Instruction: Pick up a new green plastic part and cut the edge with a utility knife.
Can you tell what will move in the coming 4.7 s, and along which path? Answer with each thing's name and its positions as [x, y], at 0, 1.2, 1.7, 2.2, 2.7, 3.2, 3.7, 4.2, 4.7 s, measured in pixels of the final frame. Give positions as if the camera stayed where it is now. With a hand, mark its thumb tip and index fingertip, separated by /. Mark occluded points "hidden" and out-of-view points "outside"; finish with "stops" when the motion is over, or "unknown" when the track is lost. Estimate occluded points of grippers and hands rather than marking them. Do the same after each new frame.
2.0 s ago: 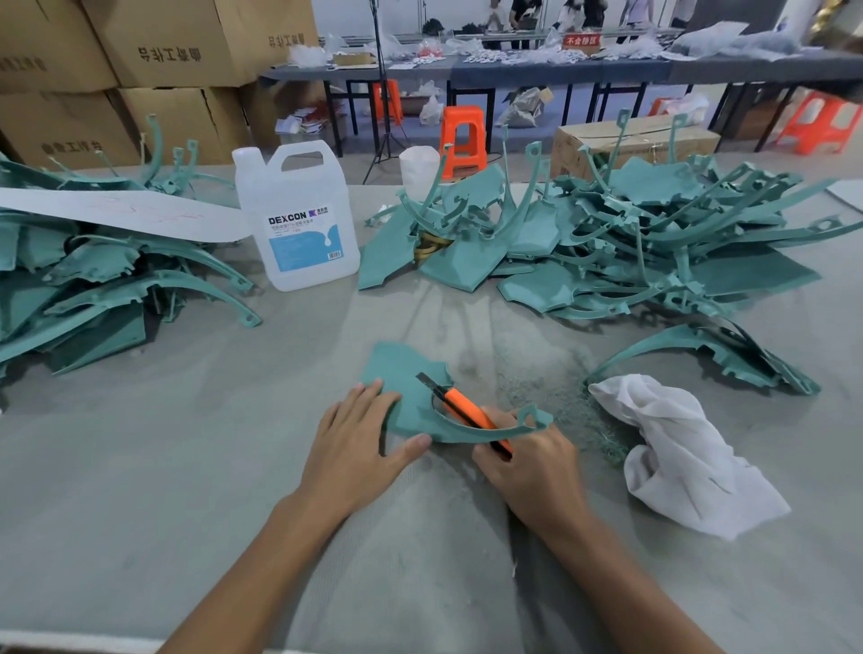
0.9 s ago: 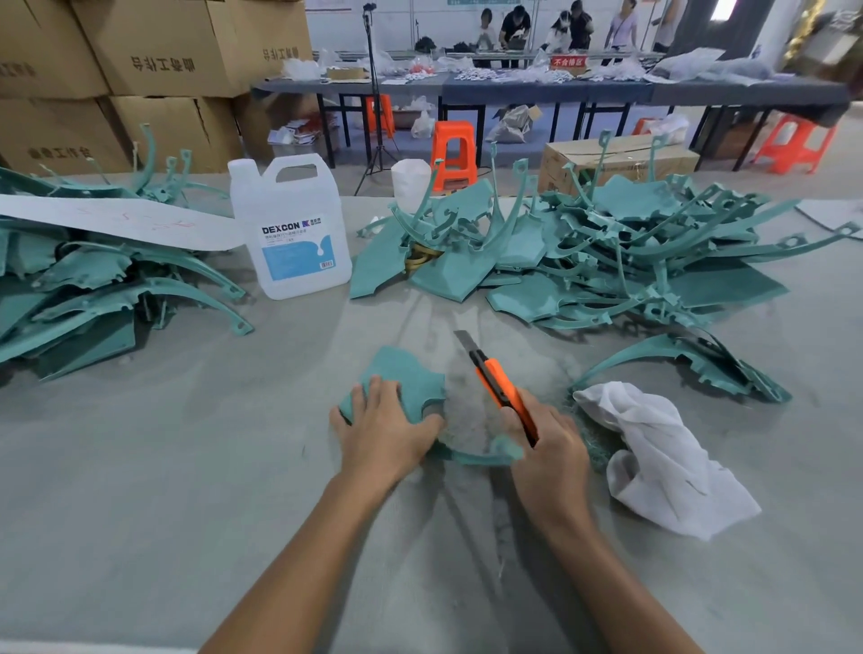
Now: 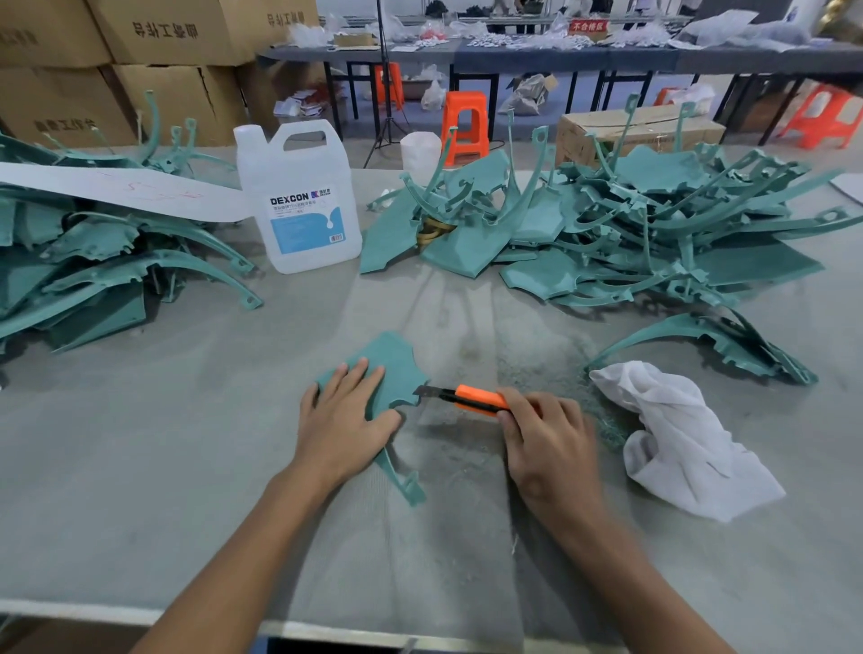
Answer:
green plastic part with curved arm: [384, 375] [390, 375] [377, 383] [388, 398] [376, 373] [388, 372] [418, 386] [427, 410] [435, 410]
orange and black utility knife: [479, 399] [494, 391] [497, 381] [492, 381] [477, 393] [478, 391] [487, 382] [534, 363] [530, 360]
left hand: [393, 412]/[382, 364] [394, 412]/[381, 358] [387, 426]/[349, 369] [393, 445]/[367, 392] [384, 420]/[361, 350] [394, 415]/[372, 348] [418, 433]/[405, 360] [420, 455]/[411, 381] [424, 431]/[429, 401]
right hand: [509, 413]/[509, 395] [516, 409]/[519, 388] [523, 401]/[519, 375] [518, 402]/[515, 377] [504, 407]/[497, 383] [510, 406]/[500, 383] [515, 399]/[510, 373] [551, 384]/[551, 366] [552, 384]/[552, 364]

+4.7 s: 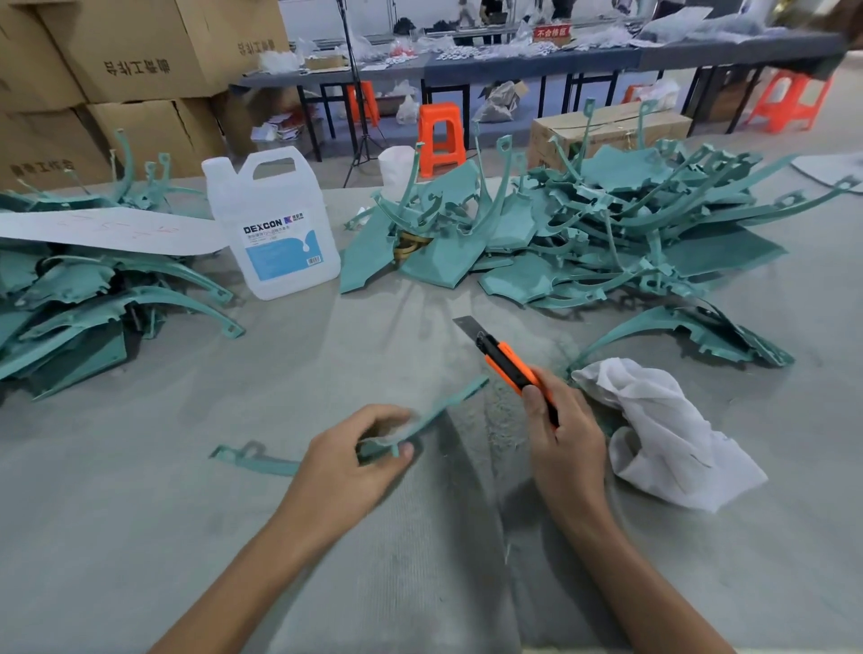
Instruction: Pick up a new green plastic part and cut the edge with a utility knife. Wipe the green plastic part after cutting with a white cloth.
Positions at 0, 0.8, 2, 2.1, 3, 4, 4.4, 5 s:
green plastic part with curved arm: [418, 425] [417, 375] [431, 345] [430, 345] [430, 368] [429, 363] [437, 363] [421, 361]
orange and black utility knife: [510, 367] [519, 365] [468, 397] [467, 397] [466, 337] [452, 376] [516, 409] [555, 437]
white cloth: [669, 434] [669, 434] [669, 434] [669, 434] [669, 434] [669, 434] [669, 434] [647, 407]
left hand: [409, 448]/[412, 417] [412, 394]/[427, 357] [431, 363]/[421, 337] [433, 364]/[424, 338] [402, 349]/[436, 395] [406, 349]/[437, 391] [418, 355]/[432, 383] [418, 320]/[420, 340]
right hand: [533, 389]/[531, 369] [533, 390]/[530, 365] [478, 408]/[466, 403] [470, 409]/[464, 402] [465, 347]/[449, 322] [456, 384]/[433, 372] [525, 418]/[526, 428] [662, 434]/[658, 424]

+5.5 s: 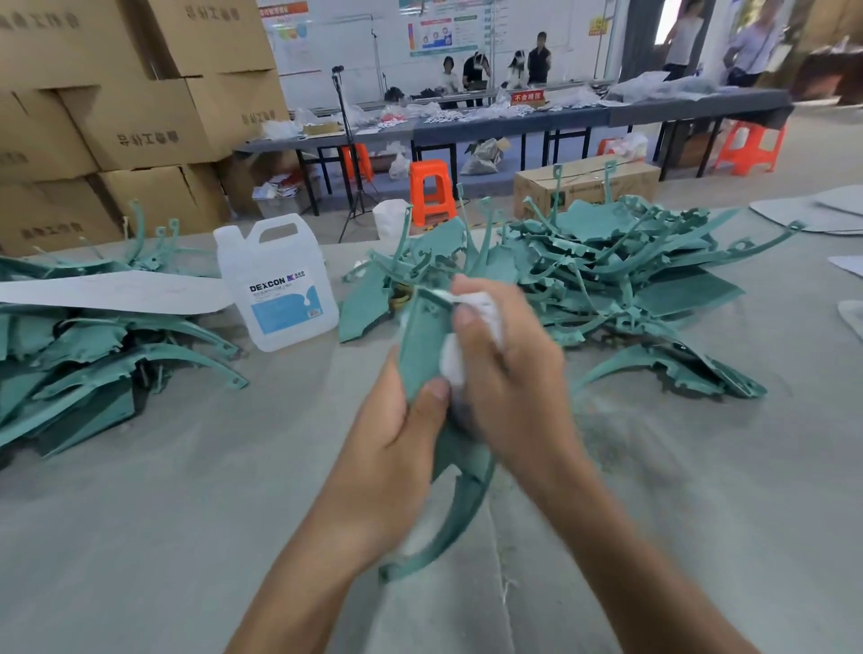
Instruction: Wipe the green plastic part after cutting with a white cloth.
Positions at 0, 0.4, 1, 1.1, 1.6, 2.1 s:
green plastic part with curved arm: [425, 357] [384, 320] [381, 317] [380, 343] [369, 322] [358, 416]
white cloth: [467, 344] [418, 286] [472, 321] [382, 311] [462, 403] [390, 367]
left hand: [440, 377]/[458, 332] [421, 333]/[434, 274] [352, 310]/[370, 268] [419, 328]/[439, 297] [314, 316]/[335, 310] [382, 384]/[407, 347]
right hand: [464, 309]/[457, 287] [429, 339]/[407, 281] [516, 301]/[491, 265] [423, 319]/[395, 282] [432, 336]/[432, 334] [384, 329]/[385, 335]

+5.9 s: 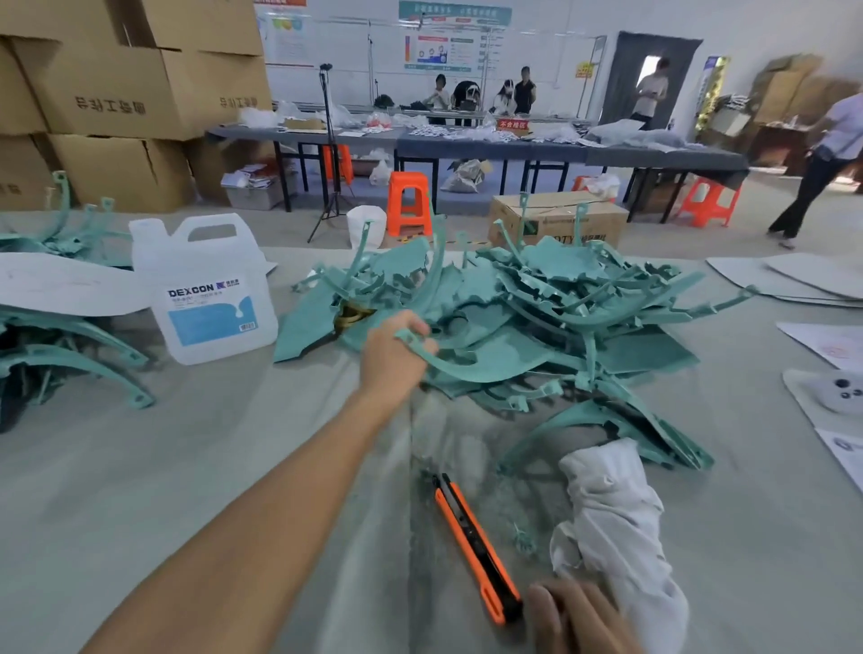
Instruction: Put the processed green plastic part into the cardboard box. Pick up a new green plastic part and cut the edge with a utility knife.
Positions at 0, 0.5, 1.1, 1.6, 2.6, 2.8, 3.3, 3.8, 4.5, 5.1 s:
orange and black utility knife: [476, 546] [476, 546] [475, 547] [500, 534] [527, 528] [543, 530] [467, 556] [406, 579] [472, 517] [427, 539]
green plastic part with curved arm: [499, 355] [454, 380] [429, 385] [341, 504] [299, 549] [333, 536] [328, 524] [317, 537] [329, 527] [322, 535]
left hand: [432, 344]/[431, 337] [202, 385]/[174, 348] [363, 455]/[365, 459] [256, 485]/[254, 473] [274, 589]/[290, 546] [321, 552]/[331, 540] [334, 537]/[342, 524] [331, 536]/[344, 535] [331, 540]/[336, 531] [329, 542]/[336, 542]
right hand: [558, 578]/[547, 623] [533, 595]/[528, 619] [491, 610]/[515, 579] [516, 590]/[532, 542] [534, 575]/[544, 525] [548, 571]/[556, 529] [463, 598]/[478, 551] outside/[411, 583] [470, 561]/[473, 503] [443, 577]/[444, 516]

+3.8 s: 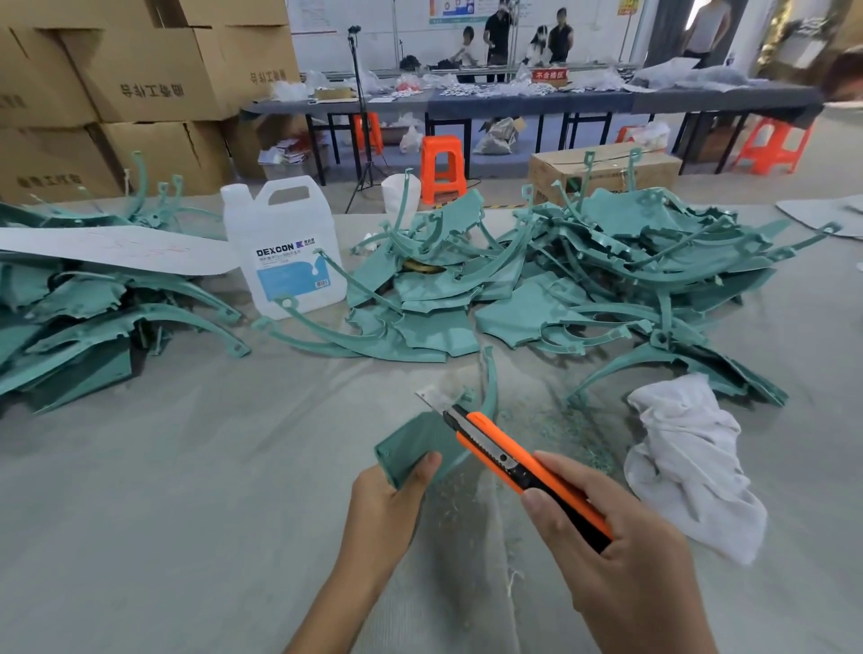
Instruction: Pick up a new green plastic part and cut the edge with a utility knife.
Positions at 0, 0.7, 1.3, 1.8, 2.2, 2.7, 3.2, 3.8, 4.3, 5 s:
orange and black utility knife: [519, 465] [567, 424] [527, 442] [458, 480] [501, 443] [566, 453] [571, 462] [536, 449] [524, 436] [535, 447]
green plastic part with curved arm: [425, 445] [436, 436] [430, 442] [429, 427] [422, 438] [429, 436] [424, 447] [417, 452] [418, 450] [417, 460]
left hand: [431, 449]/[439, 451] [432, 452]/[433, 447] [432, 453]/[434, 456] [425, 450]/[427, 469] [431, 445]/[436, 455] [428, 447]/[413, 418] [407, 444]/[420, 427] [401, 458]/[416, 445] stops
right hand: [536, 517]/[525, 466] [574, 453]/[568, 411] [549, 466]/[544, 421] [490, 519]/[483, 471] [518, 479]/[518, 436] [575, 483]/[588, 439] [584, 488]/[581, 459] [550, 463]/[547, 441] [546, 447]/[536, 433] [550, 460]/[545, 440]

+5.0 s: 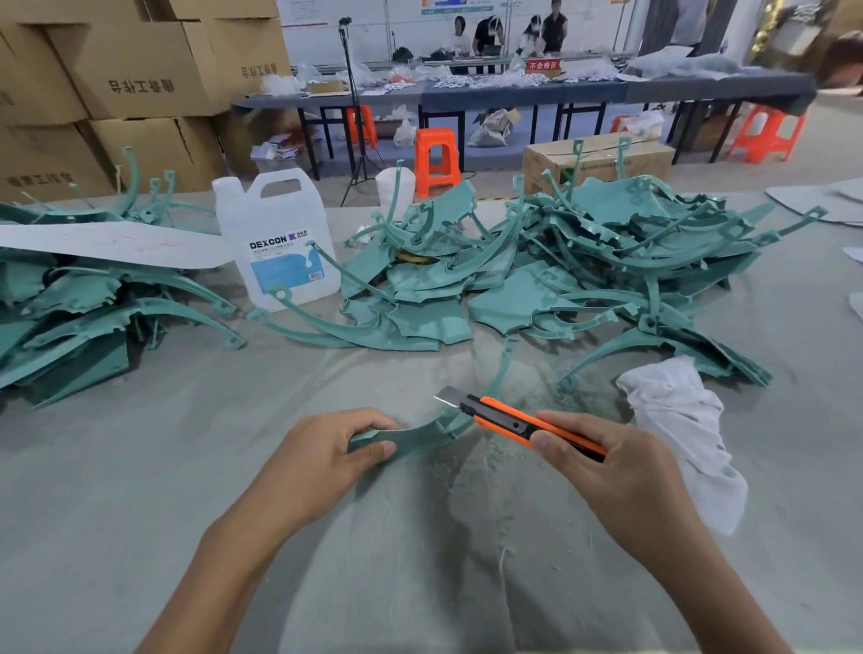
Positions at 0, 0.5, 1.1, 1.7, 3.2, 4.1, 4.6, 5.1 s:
orange and black utility knife: [523, 426] [576, 427] [556, 468] [495, 469] [482, 458] [492, 448] [530, 364] [467, 424]
green plastic part with curved arm: [409, 440] [392, 427] [392, 463] [395, 461] [397, 458] [418, 453] stops
left hand: [394, 443]/[408, 425] [370, 419]/[369, 410] [413, 506]/[385, 446] [421, 502]/[371, 418] [422, 500]/[368, 407] [461, 475]/[404, 427] stops
right hand: [536, 438]/[532, 419] [599, 443]/[586, 430] [572, 503]/[568, 473] [507, 485]/[498, 467] [497, 471]/[490, 456] [500, 469]/[499, 447] [542, 377]/[541, 348] [475, 432]/[472, 409]

